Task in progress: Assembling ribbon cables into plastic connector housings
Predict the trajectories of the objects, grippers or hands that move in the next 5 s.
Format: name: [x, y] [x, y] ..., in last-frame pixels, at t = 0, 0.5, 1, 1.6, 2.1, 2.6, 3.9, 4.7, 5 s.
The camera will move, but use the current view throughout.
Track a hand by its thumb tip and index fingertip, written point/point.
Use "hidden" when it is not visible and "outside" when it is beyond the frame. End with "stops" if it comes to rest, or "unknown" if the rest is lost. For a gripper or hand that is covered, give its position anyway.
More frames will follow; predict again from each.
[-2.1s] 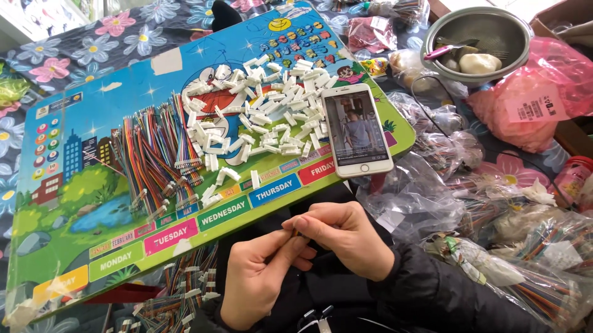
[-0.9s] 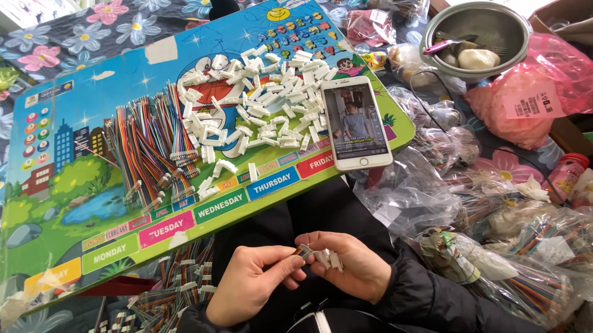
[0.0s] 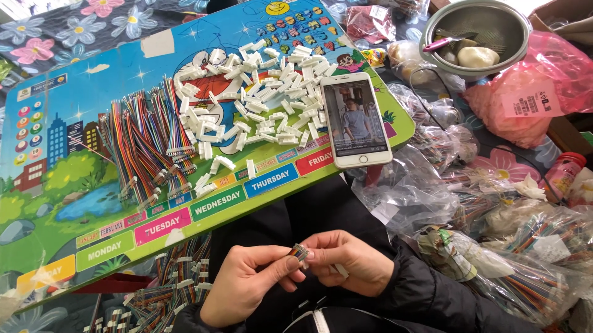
multicolored ribbon cable: [296, 253] [299, 257] [302, 259] [273, 273] [269, 272] [266, 273] [268, 253] [264, 269] [277, 266]
white plastic connector housing: [309, 254] [299, 248] [298, 249] [302, 244] [301, 247] [300, 248] [289, 243] [295, 245] [295, 243]
handful of white connector housings: [340, 270] hidden hidden [346, 252] [343, 253] [343, 254] [320, 236] [326, 233] [325, 232]
left hand: [294, 263]/[307, 261] [295, 266]/[308, 266] [299, 270]/[309, 271] [287, 270]/[292, 277] [286, 268]/[288, 277] [282, 269]/[287, 277] [280, 259]/[284, 273] [276, 245]/[284, 259] [282, 252]/[289, 266]
right hand: [308, 255]/[303, 260] [308, 255]/[301, 258] [311, 259]/[299, 256] [311, 251]/[302, 245] [309, 252]/[299, 246] [311, 255]/[300, 248] [293, 251]/[292, 241] [301, 251]/[300, 242] [302, 247]/[299, 241]

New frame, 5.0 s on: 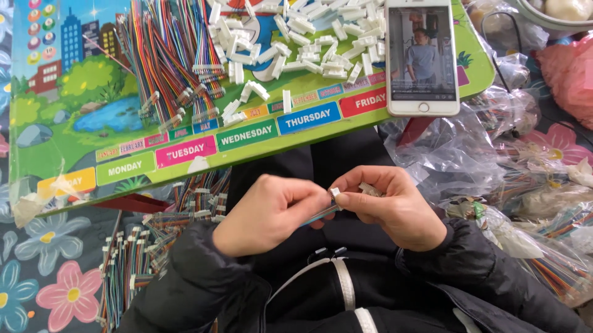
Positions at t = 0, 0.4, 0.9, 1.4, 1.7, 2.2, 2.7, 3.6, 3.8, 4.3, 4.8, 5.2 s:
multicolored ribbon cable: [313, 216] [316, 203] [307, 207] [304, 197] [304, 198] [190, 214] hidden hidden hidden hidden hidden hidden
multicolored ribbon cable: hidden hidden hidden hidden hidden hidden hidden hidden outside [292, 111] [263, 136] [265, 145]
white plastic connector housing: [335, 195] [332, 196] [325, 198] [323, 190] [321, 192] hidden hidden hidden hidden hidden hidden hidden
handful of white connector housings: [370, 190] [365, 193] [357, 196] [356, 193] [353, 193] hidden hidden hidden hidden hidden [354, 188] [357, 196]
left hand: [323, 202]/[328, 218] [316, 210]/[322, 223] [310, 209]/[315, 225] [310, 204]/[306, 220] [310, 205]/[311, 226] [201, 224]/[196, 210] [143, 78]/[132, 76] [25, 84]/[57, 79] [253, 136]/[233, 120] [317, 188]/[306, 144] [319, 184]/[330, 170] [284, 156]/[301, 150]
right hand: [341, 201]/[338, 195] [335, 202]/[334, 197] [328, 204]/[328, 199] [326, 194]/[324, 188] [324, 197]/[322, 191] [339, 174]/[321, 180] [343, 177]/[325, 182] [333, 189]/[318, 199] [323, 180]/[299, 178] [324, 171]/[316, 177] [325, 196]/[310, 187] [331, 203]/[331, 207]

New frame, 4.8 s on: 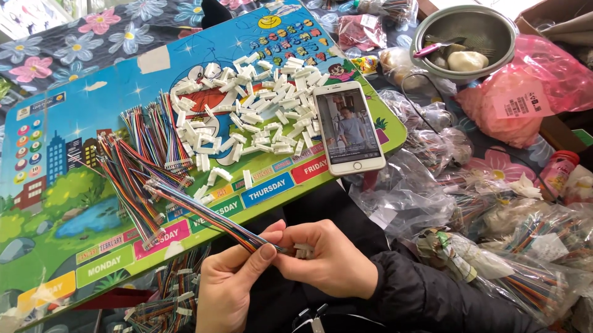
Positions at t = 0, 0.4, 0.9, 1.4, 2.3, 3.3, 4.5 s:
multicolored ribbon cable: [213, 218] [215, 226] [232, 243] [270, 276] [264, 274] [267, 280] [259, 264]
handful of white connector housings: [302, 251] [307, 257] [309, 272] hidden hidden hidden [324, 255]
left hand: [271, 253]/[279, 237] [232, 233]/[249, 225] [197, 217]/[214, 204] [283, 246]/[296, 241] [280, 243]/[291, 241] [283, 250]/[296, 249] [275, 243]/[287, 239]
right hand: [277, 263]/[263, 257] [283, 270]/[285, 273] [289, 288]/[282, 289] [294, 210]/[273, 226] [278, 216]/[279, 230] [287, 225]/[261, 225] [316, 240]/[297, 232]

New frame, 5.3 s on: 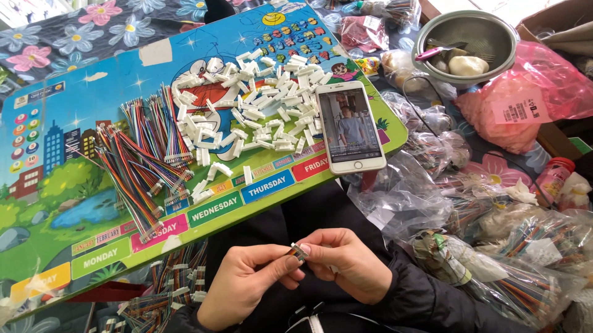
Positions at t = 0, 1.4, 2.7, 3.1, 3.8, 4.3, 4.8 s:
multicolored ribbon cable: [293, 254] [270, 273] [274, 256] [283, 246] [282, 247] [281, 254] [269, 261]
handful of white connector housings: [332, 268] [345, 255] [328, 230] [328, 228] [324, 231] [324, 237] [320, 236]
left hand: [295, 261]/[307, 259] [289, 265]/[294, 276] [283, 261]/[288, 269] [286, 254]/[290, 264] [287, 254]/[286, 267] [279, 259]/[283, 269] [274, 247]/[279, 256]
right hand: [306, 250]/[300, 254] [314, 248]/[300, 246] [310, 245]/[298, 242] [304, 240]/[296, 238] [304, 242]/[296, 239] [300, 250]/[294, 245] [299, 247]/[292, 242]

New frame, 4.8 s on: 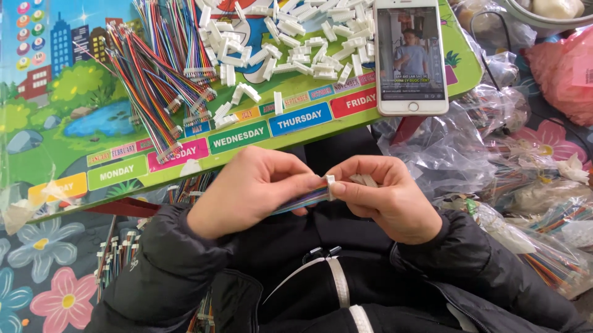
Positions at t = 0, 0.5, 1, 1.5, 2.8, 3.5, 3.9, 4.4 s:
handful of white connector housings: [363, 180] [362, 182] [356, 191] [360, 185] [356, 183] [359, 182] [350, 183] hidden
left hand: [314, 185]/[317, 195] [314, 187]/[315, 196] [313, 201]/[310, 220] [306, 199]/[303, 205] [310, 197]/[304, 207] [315, 196]/[307, 205] [310, 202]/[303, 208] [179, 206]/[180, 194]
right hand: [338, 190]/[329, 184] [340, 192]/[332, 188] [330, 201]/[326, 196] [337, 191]/[331, 186] [330, 191]/[329, 188] [332, 188]/[331, 187] [323, 186]/[322, 184] [350, 152]/[331, 156]

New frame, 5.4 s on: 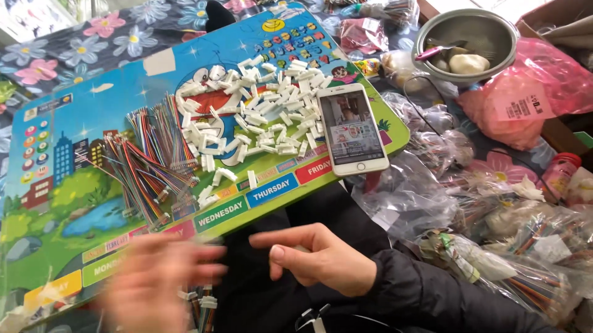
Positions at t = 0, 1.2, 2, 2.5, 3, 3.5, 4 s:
multicolored ribbon cable: hidden [246, 220] [239, 250] [281, 288] [277, 288] [277, 281] [283, 289]
handful of white connector housings: hidden [321, 256] [321, 280] hidden hidden hidden hidden
left hand: [184, 253]/[171, 239] [293, 253]/[303, 238] [189, 223]/[213, 210] [294, 257]/[306, 253] [293, 249]/[305, 240] [291, 245]/[302, 238] [294, 251]/[306, 257]
right hand: [277, 254]/[254, 246] [297, 265]/[293, 269] [297, 292]/[307, 300] [294, 224]/[278, 241] [289, 227]/[280, 234] [287, 226]/[280, 232] [284, 238]/[282, 240]

